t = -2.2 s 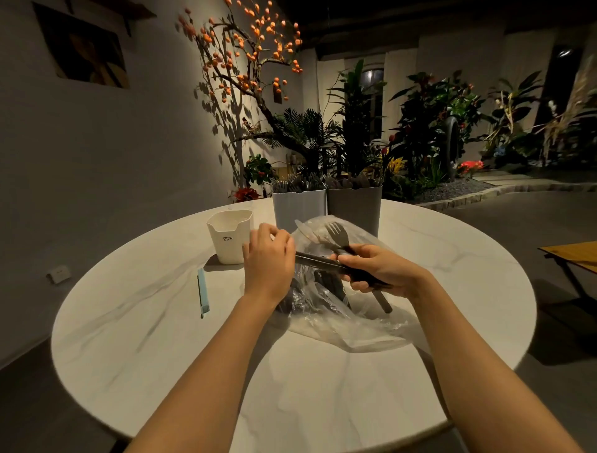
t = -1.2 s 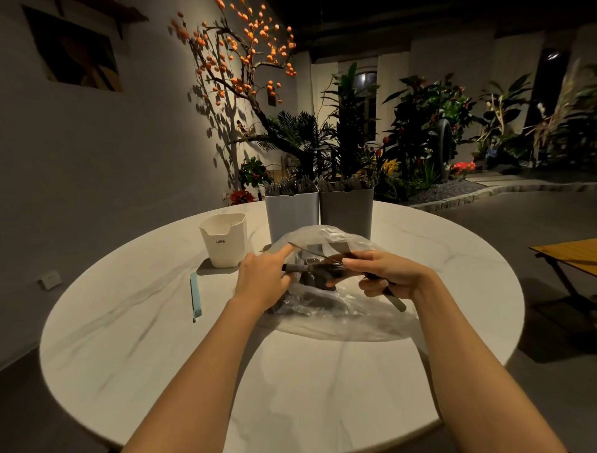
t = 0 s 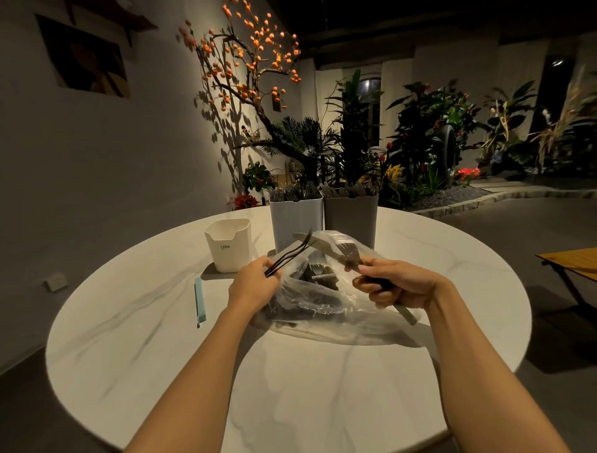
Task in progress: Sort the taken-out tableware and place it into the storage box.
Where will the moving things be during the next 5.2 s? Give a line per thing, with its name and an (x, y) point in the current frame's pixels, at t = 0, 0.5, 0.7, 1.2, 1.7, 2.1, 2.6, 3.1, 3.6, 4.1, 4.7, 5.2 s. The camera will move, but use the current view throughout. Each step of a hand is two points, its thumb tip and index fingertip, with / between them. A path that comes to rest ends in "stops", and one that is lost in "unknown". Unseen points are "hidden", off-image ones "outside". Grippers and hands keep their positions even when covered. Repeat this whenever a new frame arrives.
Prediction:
small bunch of black plastic forks: (283, 261) (278, 257) (278, 258) (278, 251) (283, 258) (300, 250) (297, 252) (308, 253) (315, 258) (303, 256) (297, 250) (306, 209)
single black plastic fork: (373, 277) (380, 277) (379, 279) (377, 279) (366, 285) (353, 265) (344, 258) (340, 258) hidden hidden hidden hidden
black plastic knife: (350, 262) (357, 262) (356, 263) (356, 265) (350, 273) (349, 247) (350, 242) (343, 248) (330, 254) (317, 267) (328, 247) (342, 203)
left hand: (280, 268)/(277, 266) (269, 269)/(269, 255) (267, 272)/(266, 260) (286, 254)/(287, 254) (289, 262)/(288, 261) (311, 249)/(313, 266) (301, 250)/(313, 265) (316, 249)/(325, 267) (319, 250)/(329, 251) (310, 245)/(321, 253) (303, 241)/(314, 255) (308, 205)/(316, 215)
right hand: (355, 270)/(345, 269) (359, 266)/(342, 272) (361, 269)/(346, 267) (363, 265)/(342, 279) (350, 278)/(333, 294) (342, 255)/(323, 252) (338, 242)/(325, 243) (338, 243)/(324, 243) (323, 249)/(312, 251) (318, 250)/(309, 270) (330, 228)/(317, 238) (334, 190)/(328, 195)

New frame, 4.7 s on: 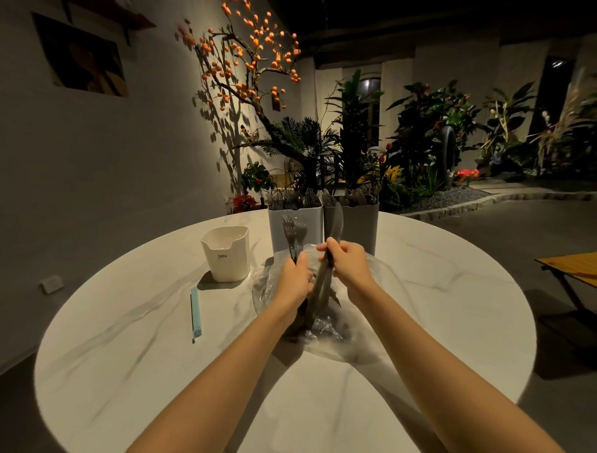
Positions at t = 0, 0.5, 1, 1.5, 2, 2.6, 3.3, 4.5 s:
small bunch of black plastic forks: (296, 262) (305, 219) (309, 203) (305, 193) (312, 192) (314, 184) (317, 170) (304, 176)
black plastic knife: (328, 259) (342, 213) (346, 164) (344, 179) (340, 195) hidden hidden hidden
left hand: (302, 252)/(313, 266) (307, 214)/(316, 225) (311, 200)/(315, 210) (307, 191)/(311, 198) (312, 197)/(320, 204) (309, 194)/(315, 203) (284, 205)/(292, 204) (275, 207)/(277, 194)
right hand: (330, 240)/(317, 250) (334, 199)/(329, 204) (342, 158)/(331, 159) (343, 185)/(343, 187) (336, 184)/(334, 196) (306, 176)/(317, 175) (314, 155)/(329, 155) (297, 173)/(310, 167)

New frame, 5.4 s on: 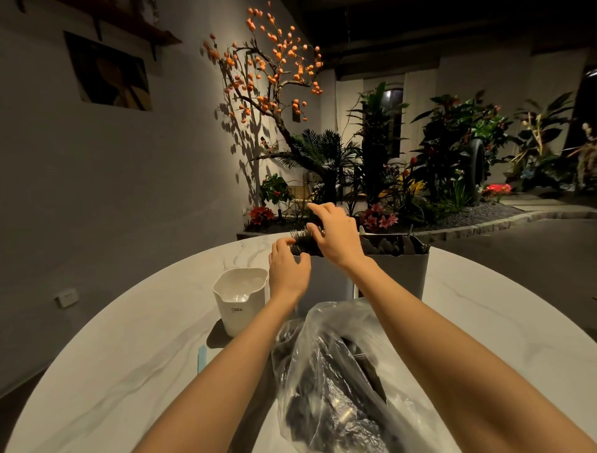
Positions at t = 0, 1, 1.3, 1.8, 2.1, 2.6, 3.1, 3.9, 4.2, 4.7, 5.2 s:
clear plastic bag of cutlery: (343, 381) (343, 381) (343, 381) (359, 387) (360, 375) (371, 381) (382, 390) (383, 397) (381, 405) (396, 427) (391, 428)
large bunch of black plastic forks: hidden hidden hidden hidden hidden hidden hidden hidden (388, 375) (393, 384) (401, 389)
left hand: (301, 253)/(295, 241) (322, 248)/(332, 264) (333, 275)/(344, 295) (335, 340)/(325, 333) (335, 358)/(316, 326) (323, 393)/(336, 337) (392, 414)/(363, 334) (372, 430)/(342, 393) (373, 390)/(333, 400) (394, 433)/(364, 343) (382, 409)/(342, 334)
right hand: (307, 222)/(309, 205) (340, 222)/(336, 238) (353, 251)/(349, 280) (372, 318)/(365, 341) (383, 342)/(373, 321) (379, 345)/(386, 362) (365, 372)/(377, 362) (357, 369)/(372, 342) (371, 373)/(381, 357) (382, 369)/(384, 359) (384, 380)/(379, 388)

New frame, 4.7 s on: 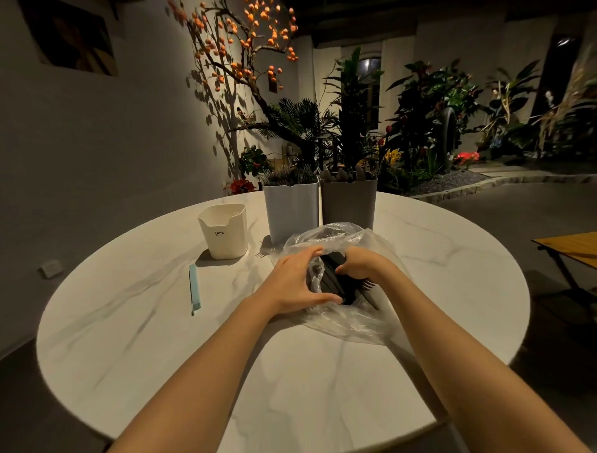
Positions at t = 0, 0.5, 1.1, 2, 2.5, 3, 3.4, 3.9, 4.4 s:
large bunch of black plastic forks: (347, 278) (350, 274) (332, 267) (319, 257) (318, 253) (317, 258) (309, 261) (298, 260) (292, 243)
left hand: (342, 296)/(323, 245) (335, 286)/(307, 242) (284, 240)/(292, 245) (302, 233)/(310, 237) (295, 236)/(300, 226) (295, 234)/(309, 237) (291, 230)/(309, 232) (281, 233)/(290, 240) (281, 223)/(289, 227)
right hand: (338, 267)/(341, 264) (337, 269)/(334, 275) (336, 273)/(327, 285) (325, 262)/(319, 266) (326, 256)/(320, 254) (323, 264)/(316, 266) (321, 271)/(321, 280) (328, 271)/(322, 276) (319, 258)/(315, 265)

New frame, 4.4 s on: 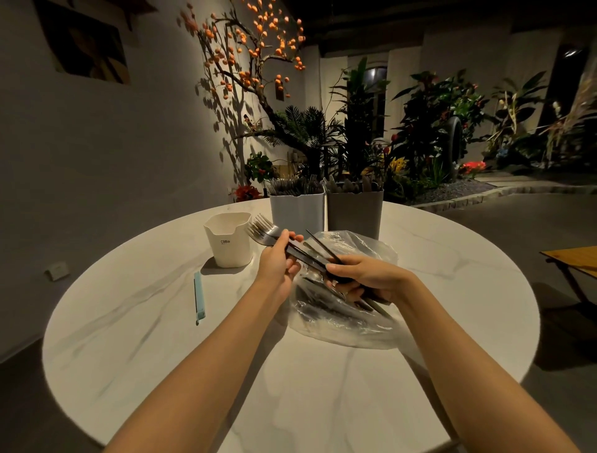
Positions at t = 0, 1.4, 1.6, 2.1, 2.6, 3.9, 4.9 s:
large bunch of black plastic forks: (298, 253) (282, 243) (281, 243) (289, 247) (306, 243) (318, 218) (318, 218)
black plastic knife: (336, 259) (315, 229) (315, 222) (338, 226) (331, 252) (368, 161) (346, 181)
left hand: (287, 233)/(296, 238) (285, 214)/(291, 216) (286, 219)/(288, 220) (295, 226)/(293, 231) (316, 211)/(325, 230) (322, 201)/(326, 209) (310, 182)/(334, 201)
right hand: (325, 270)/(321, 276) (334, 232)/(329, 236) (338, 221)/(340, 225) (343, 221)/(333, 220) (316, 215)/(318, 233) (369, 147)/(362, 153) (346, 172)/(338, 174)

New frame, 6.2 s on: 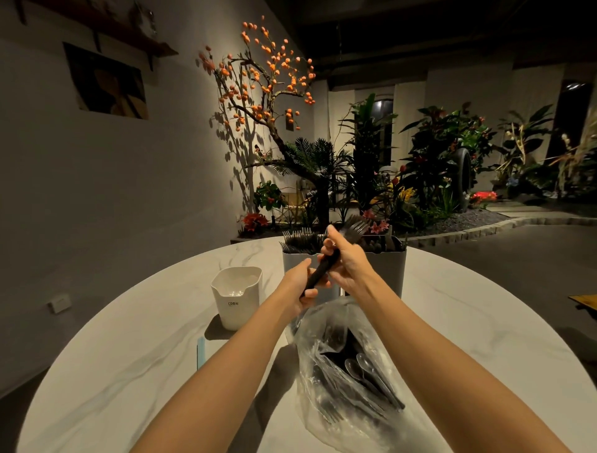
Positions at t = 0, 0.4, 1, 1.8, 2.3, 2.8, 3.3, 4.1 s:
large bunch of black plastic forks: (331, 259) (344, 234) (341, 212) (338, 209) (312, 223) (305, 228) (303, 243) hidden
left hand: (308, 261)/(323, 275) (300, 254)/(313, 262) (286, 247)/(299, 241) (289, 246)/(298, 246) (290, 241)/(297, 246) (285, 236)/(288, 229) (280, 246)/(286, 236) (294, 261)/(287, 232)
right hand: (326, 230)/(329, 240) (341, 225)/(330, 239) (336, 197)/(324, 220) (338, 197)/(324, 216) (300, 219)/(312, 231) (294, 229)/(306, 201) (305, 229)/(300, 223) (327, 240)/(322, 244)

